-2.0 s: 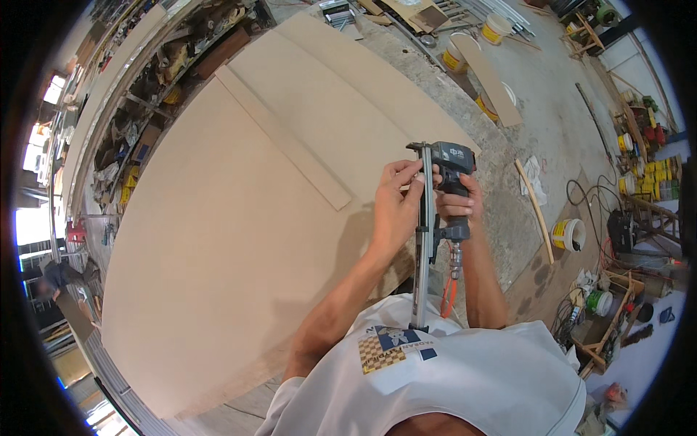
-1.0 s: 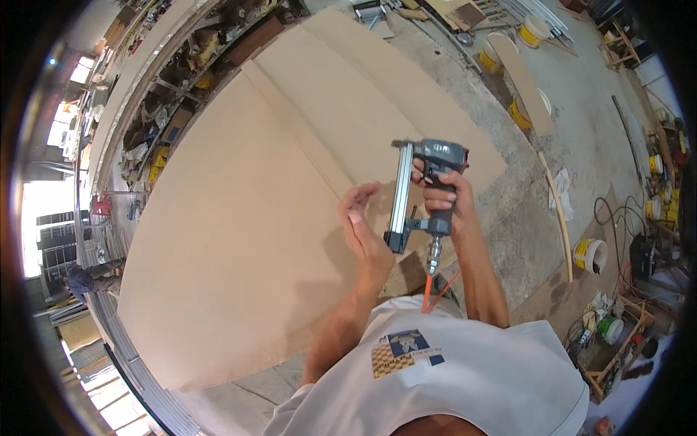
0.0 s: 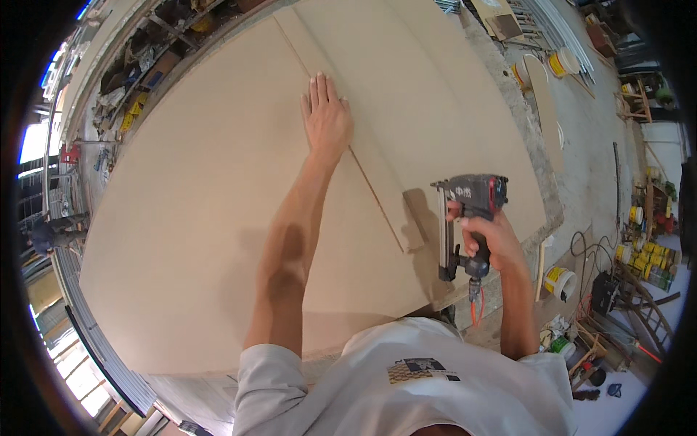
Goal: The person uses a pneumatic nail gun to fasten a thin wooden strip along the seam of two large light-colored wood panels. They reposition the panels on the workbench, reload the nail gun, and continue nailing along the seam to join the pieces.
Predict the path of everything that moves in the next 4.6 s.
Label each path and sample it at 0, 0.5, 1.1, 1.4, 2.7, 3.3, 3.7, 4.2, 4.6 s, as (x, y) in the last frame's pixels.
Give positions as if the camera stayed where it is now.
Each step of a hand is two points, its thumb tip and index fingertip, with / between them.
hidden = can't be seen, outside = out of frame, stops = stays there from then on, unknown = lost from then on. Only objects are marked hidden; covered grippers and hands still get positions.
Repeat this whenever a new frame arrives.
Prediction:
pneumatic nail gun with orange hose: (473, 210) (382, 94) (370, 82) (371, 83) (371, 88) (373, 87) (371, 91) (375, 94) (377, 96)
thin wooden strip: (351, 129) (353, 124) (355, 118) (357, 113) (347, 91) (343, 80) (338, 76) (336, 71) (334, 66)
left hand: (342, 100)/(326, 78) (339, 99)/(324, 75) (343, 101)/(328, 73) (345, 99)/(331, 69) (330, 69)/(318, 49) (327, 55)/(315, 39) (321, 51)/(310, 36) (320, 46)/(308, 31) (318, 42)/(306, 28)
right hand: (464, 223)/(455, 206) (367, 101)/(370, 103) (355, 90)/(357, 92) (358, 94)/(360, 95) (359, 99)/(362, 97) (362, 101)/(365, 98) (361, 104)/(364, 101) (365, 108)/(366, 105) (367, 110)/(367, 107)

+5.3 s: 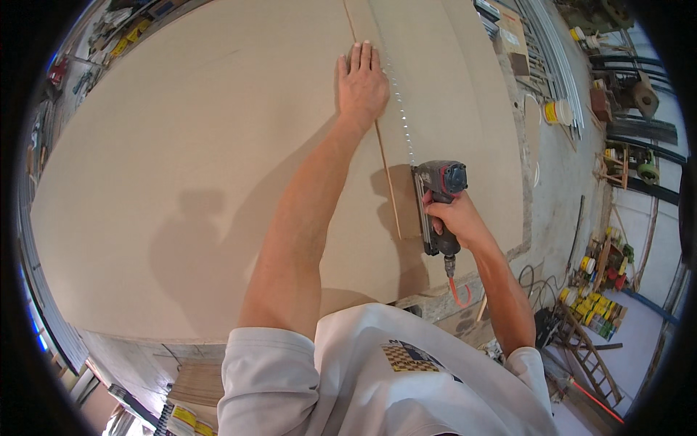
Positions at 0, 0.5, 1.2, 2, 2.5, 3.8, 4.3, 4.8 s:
pneumatic nail gun with orange hose: (439, 194) (438, 196) (439, 201) (437, 207) (439, 214) (475, 260) (476, 265) (469, 270)
thin wooden strip: (387, 107) (386, 100) (385, 95) (385, 93) (381, 86) (385, 157) (385, 161) (387, 165)
left hand: (379, 72)/(371, 49) (378, 66)/(372, 44) (378, 58)/(372, 38) (379, 55)/(374, 35) (375, 54)/(369, 34) (399, 161)/(386, 130) (399, 138)/(388, 113) (399, 138)/(389, 114)
right hand: (426, 208)/(426, 200) (422, 207)/(424, 201) (423, 213)/(423, 208) (424, 219)/(421, 214) (428, 225)/(424, 220) (464, 269)/(463, 253) (466, 269)/(464, 265) (459, 277)/(457, 266)

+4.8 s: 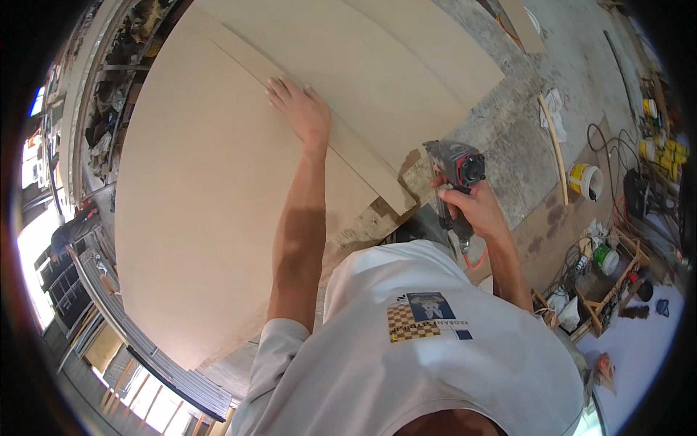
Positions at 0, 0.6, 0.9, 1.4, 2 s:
pneumatic nail gun with orange hose: (455, 175) (444, 198) (421, 212) (409, 210) (413, 211)
right hand: (443, 192)/(438, 178) (435, 220)/(429, 211) (420, 235)/(417, 218) (414, 232)/(413, 215) (416, 232)/(417, 221)

